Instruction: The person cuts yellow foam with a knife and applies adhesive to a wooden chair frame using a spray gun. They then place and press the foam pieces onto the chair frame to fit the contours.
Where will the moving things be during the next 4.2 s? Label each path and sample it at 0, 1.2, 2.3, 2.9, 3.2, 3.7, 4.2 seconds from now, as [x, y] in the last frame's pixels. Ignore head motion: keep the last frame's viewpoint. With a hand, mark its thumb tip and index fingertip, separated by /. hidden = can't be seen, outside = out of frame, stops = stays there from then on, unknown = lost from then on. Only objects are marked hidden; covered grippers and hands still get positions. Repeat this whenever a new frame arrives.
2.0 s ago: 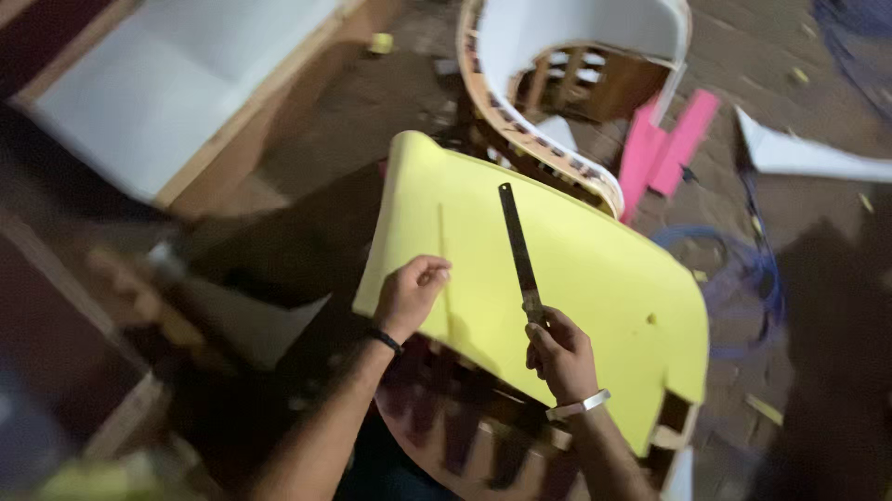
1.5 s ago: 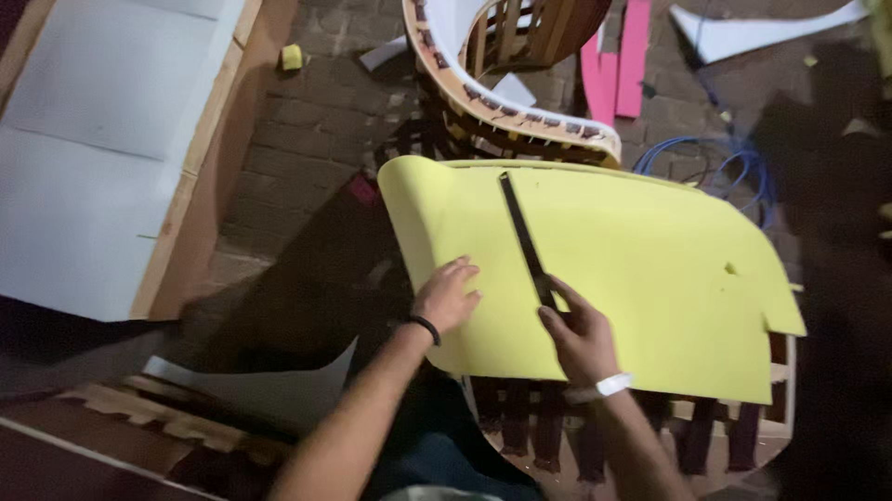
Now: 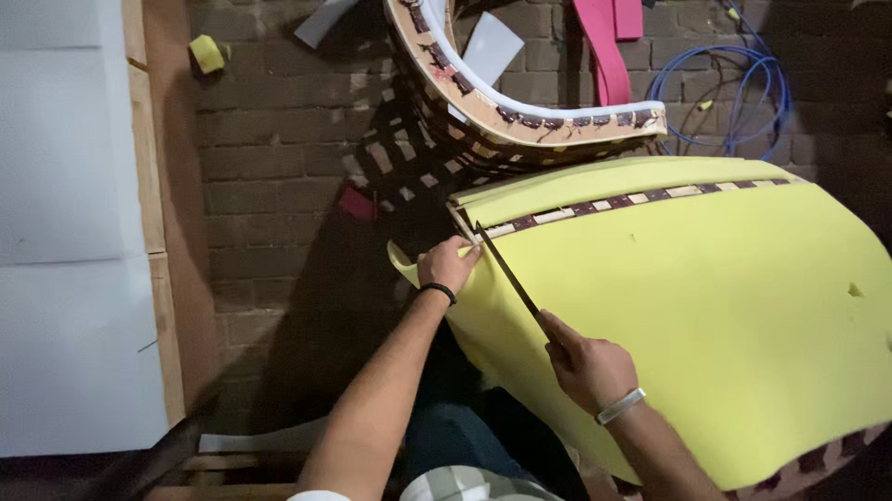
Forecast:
large yellow foam sheet: [669, 320] [701, 324] [690, 311] stops
long flat knife: [516, 283] [661, 312] [593, 252] [648, 238] [689, 193] [764, 179] outside
left hand: [481, 251]/[470, 248] [493, 331]/[489, 325] [558, 339]/[523, 295] [554, 336]/[531, 298] [588, 297]/[551, 265] [588, 304]/[557, 271] [586, 307]/[550, 276]
right hand: [551, 347]/[544, 314] [725, 377]/[714, 366] [689, 232]/[668, 229] [735, 228]/[719, 219] [767, 185]/[763, 178] [849, 178]/[838, 165] outside

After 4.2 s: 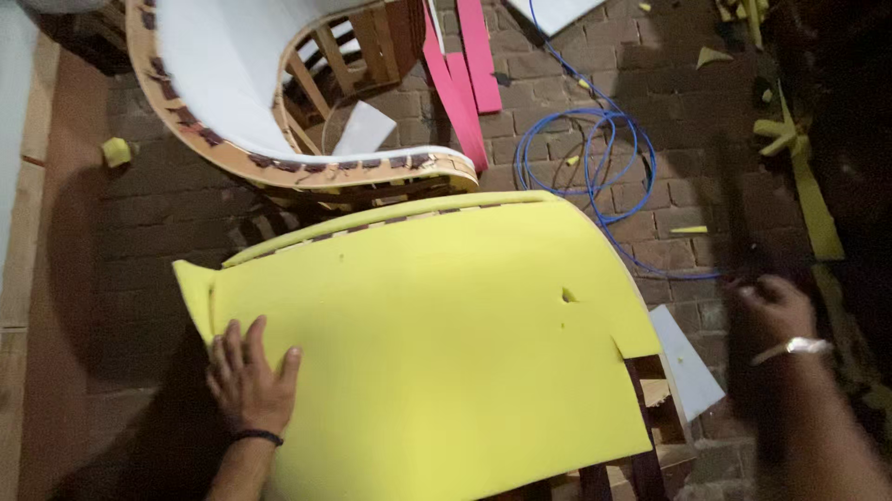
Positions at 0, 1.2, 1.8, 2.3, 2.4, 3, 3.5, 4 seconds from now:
large yellow foam sheet: [425, 348] [432, 404] [458, 450] [466, 447] [462, 456] outside outside outside
long flat knife: [753, 264] [639, 307] [653, 323] [663, 326] [657, 317] [684, 335] [769, 445] outside
left hand: [296, 349]/[257, 315] outside/[298, 481] outside [292, 434]/[254, 376] [277, 463]/[266, 432] outside outside outside
right hand: [738, 284]/[755, 271] [648, 395]/[647, 384] [660, 407]/[660, 400] [661, 405]/[661, 397] [658, 403]/[661, 397] [694, 444]/[696, 433] outside outside

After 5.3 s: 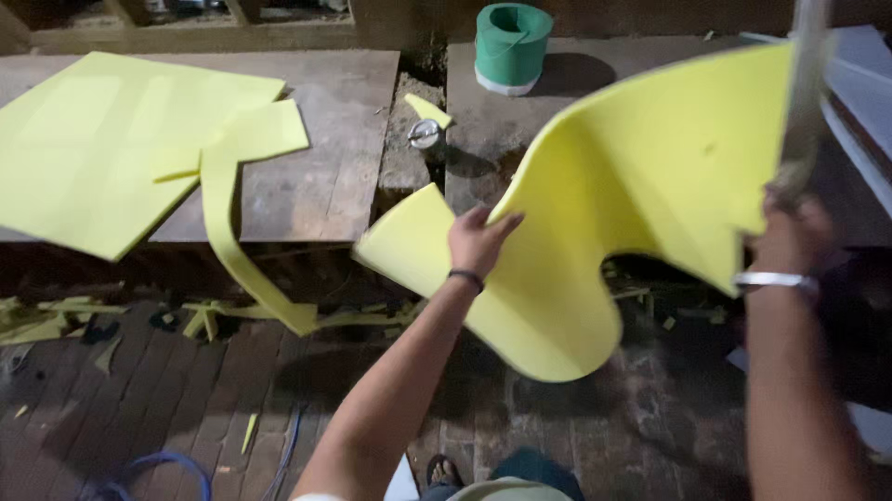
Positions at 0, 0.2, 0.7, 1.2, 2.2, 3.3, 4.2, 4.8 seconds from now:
large yellow foam sheet: [585, 209] [643, 152] [576, 215] [603, 209] [603, 209] hidden hidden hidden
long flat knife: [804, 90] [844, 29] [576, 139] [415, 233] [306, 186] hidden hidden hidden
metal spray gun with blue hose: [426, 138] [426, 138] [426, 138] [426, 138] [431, 144] [208, 371] outside outside
left hand: [518, 216]/[502, 216] [563, 133]/[551, 145] [519, 179]/[504, 177] [342, 348]/[339, 344] [338, 291]/[336, 291] [357, 399]/[361, 412] outside outside
right hand: [761, 194]/[764, 187] [813, 115]/[813, 98] [588, 200]/[587, 202] [454, 257]/[453, 260] [436, 179]/[456, 164] [266, 407]/[207, 402] outside outside

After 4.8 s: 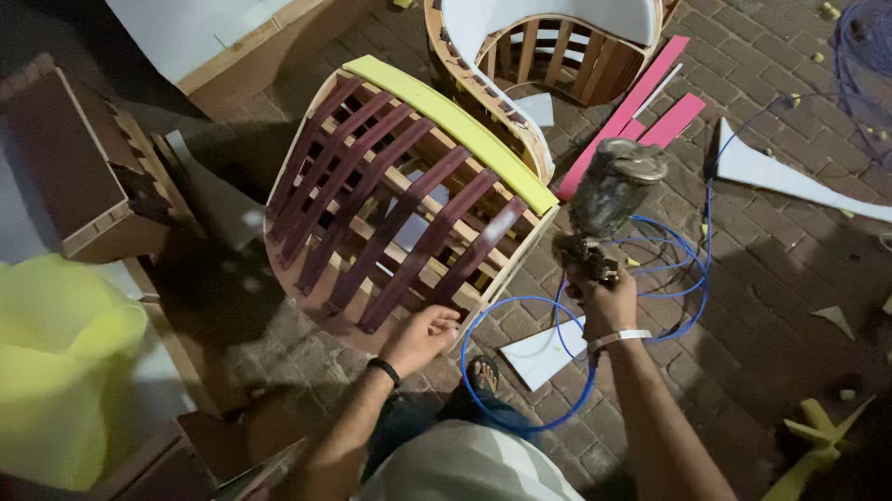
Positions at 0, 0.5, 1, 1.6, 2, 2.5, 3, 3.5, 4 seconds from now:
wooden chair frame with maroon straps: [404, 212] [404, 212] [414, 238] [422, 235] [423, 235] [421, 231] [420, 232] [427, 232] [434, 239]
metal spray gun with blue hose: [606, 209] [583, 181] [523, 173] [497, 126] [500, 108] [450, 72] [451, 71] [414, 47] [386, 41]
left hand: [453, 333]/[453, 317] [431, 295]/[434, 285] [383, 286]/[391, 257] [385, 298]/[397, 262] [381, 293]/[397, 257] [375, 294]/[391, 276] [375, 291]/[388, 284] [384, 294]/[392, 291] [388, 303]/[399, 274]
right hand: [575, 270]/[580, 266] [554, 251]/[560, 246] [495, 247]/[506, 238] [476, 208]/[487, 202] [478, 197]/[489, 195] [442, 160]/[454, 154] [442, 165]/[455, 161] [409, 137]/[420, 123] [387, 130]/[401, 116]

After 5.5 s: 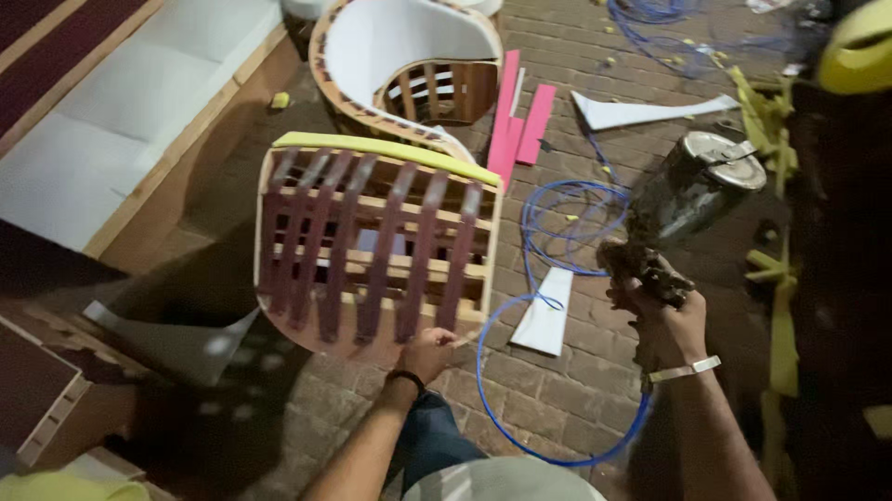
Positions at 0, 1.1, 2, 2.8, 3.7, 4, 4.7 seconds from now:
large yellow foam sheet: hidden outside outside outside [827, 442] [675, 415] [413, 314]
wooden chair frame with maroon straps: [379, 250] hidden hidden hidden [331, 177] stops
metal spray gun with blue hose: [683, 209] outside outside outside hidden hidden hidden
left hand: [450, 346]/[451, 339] [835, 462]/[830, 459] outside/[871, 495] outside outside [790, 475]/[756, 454] [307, 418]/[277, 431]
right hand: [633, 280]/[631, 265] outside outside outside outside/[860, 409] [670, 375]/[638, 394] [537, 235]/[505, 220]

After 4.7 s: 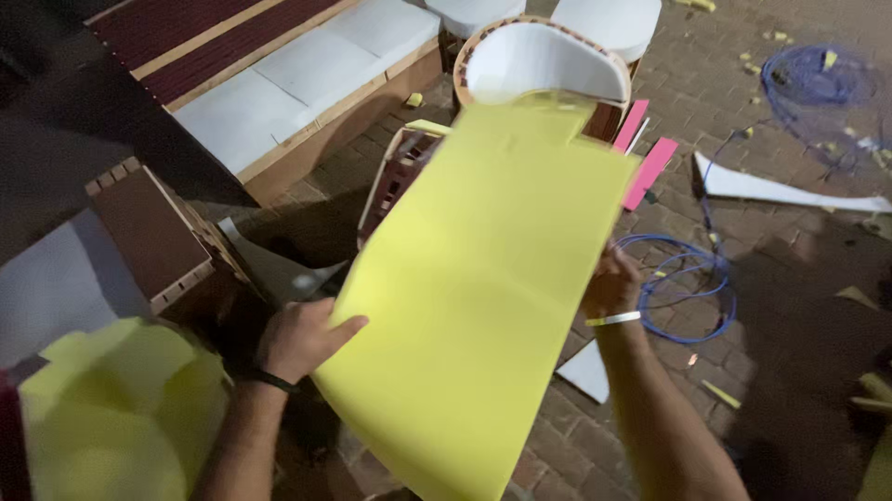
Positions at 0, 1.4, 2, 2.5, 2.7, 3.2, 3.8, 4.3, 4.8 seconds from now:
large yellow foam sheet: [474, 285] [394, 197] [435, 222] [437, 226] [444, 229] [428, 168] [441, 210] stops
left hand: [363, 318]/[336, 321] [349, 103]/[342, 111] [414, 127]/[404, 134] [418, 125]/[409, 129] [418, 139]/[409, 138] [415, 93]/[407, 93] [415, 135]/[405, 134] [394, 140]/[391, 133] [416, 158]/[419, 142]
right hand: [615, 248]/[589, 228] [532, 204]/[545, 208] [552, 223]/[563, 228] [548, 223]/[575, 223] [523, 210]/[553, 208] [517, 189]/[551, 195] [476, 192]/[504, 185] [410, 150]/[428, 142] [459, 184]/[484, 176]

